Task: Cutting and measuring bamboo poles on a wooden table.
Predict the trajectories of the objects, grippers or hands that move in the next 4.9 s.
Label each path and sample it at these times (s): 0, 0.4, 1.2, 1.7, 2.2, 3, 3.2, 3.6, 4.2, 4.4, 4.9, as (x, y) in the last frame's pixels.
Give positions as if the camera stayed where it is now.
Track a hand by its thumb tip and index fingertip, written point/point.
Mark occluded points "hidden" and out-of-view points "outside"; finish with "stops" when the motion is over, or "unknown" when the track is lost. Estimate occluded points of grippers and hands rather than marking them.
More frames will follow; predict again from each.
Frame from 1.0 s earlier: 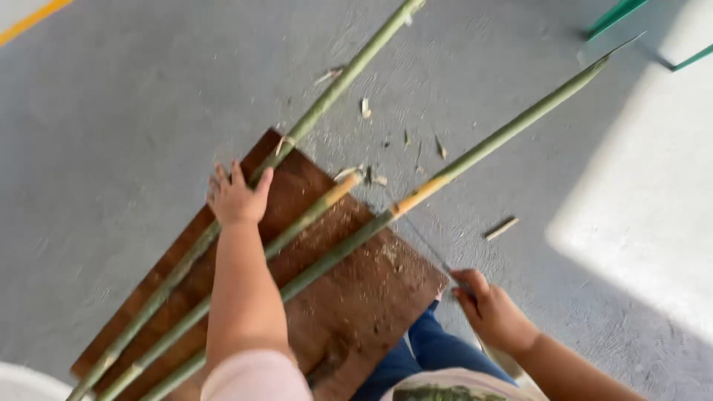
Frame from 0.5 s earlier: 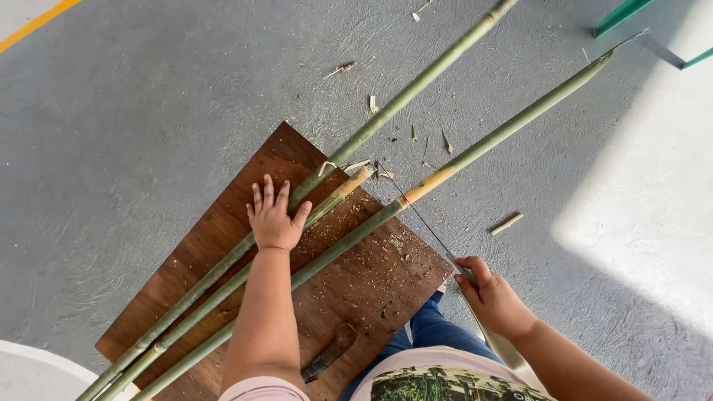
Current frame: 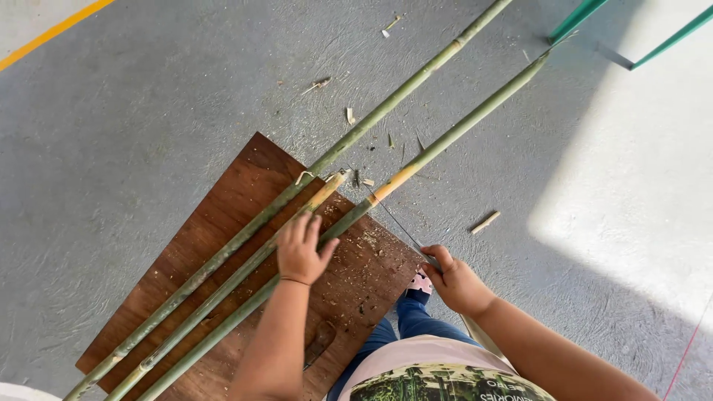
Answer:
thin-bladed hand saw with gray handle: (418, 245) (417, 240) (431, 251) (431, 250) (435, 248) (425, 253) (425, 253) (419, 246) (421, 251) (413, 250) (425, 250)
long mottled green bamboo pole with curled sliver: (297, 186) (297, 186) (297, 186) (297, 186) (261, 155) (256, 160) stops
left hand: (336, 239)/(317, 215) (367, 212)/(346, 211) (366, 209)/(346, 211) (367, 210)/(347, 214) (250, 173)/(223, 172) (353, 234)/(332, 227) (368, 212)/(349, 211) stops
right hand: (426, 267)/(426, 252) (429, 268)/(423, 245) (455, 283)/(446, 262) (456, 289)/(450, 267) (466, 292)/(457, 269) (452, 291)/(445, 270) (453, 290)/(446, 270) (441, 280)/(438, 259) (443, 288)/(438, 264) (433, 287)/(431, 265) (450, 288)/(449, 268)

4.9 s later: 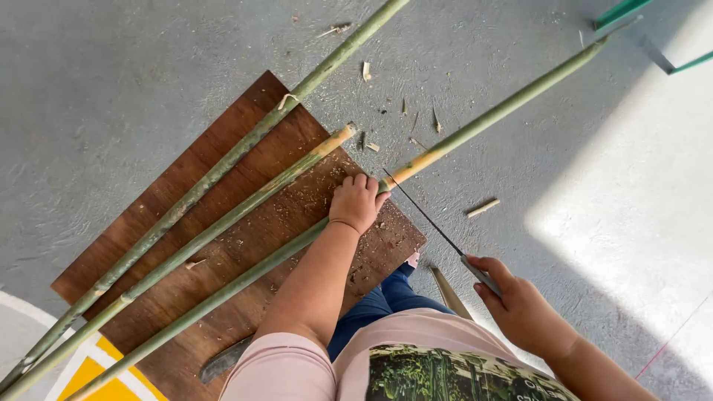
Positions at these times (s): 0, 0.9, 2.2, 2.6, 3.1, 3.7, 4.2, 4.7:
thin-bladed hand saw with gray handle: (450, 242) (454, 236) (429, 222) (416, 203) (434, 227) (435, 221) stops
left hand: (388, 193)/(369, 187) (368, 203)/(362, 187) (388, 176)/(375, 183) (386, 177)/(375, 183) (383, 174)/(372, 183) (381, 202)/(369, 184) (369, 213)/(354, 203) (371, 211)/(354, 203)
right hand: (471, 285)/(470, 264) (479, 282)/(477, 256) (448, 260)/(443, 236) (429, 237)/(425, 215) (448, 262)/(445, 238) (458, 257)/(453, 235) stops

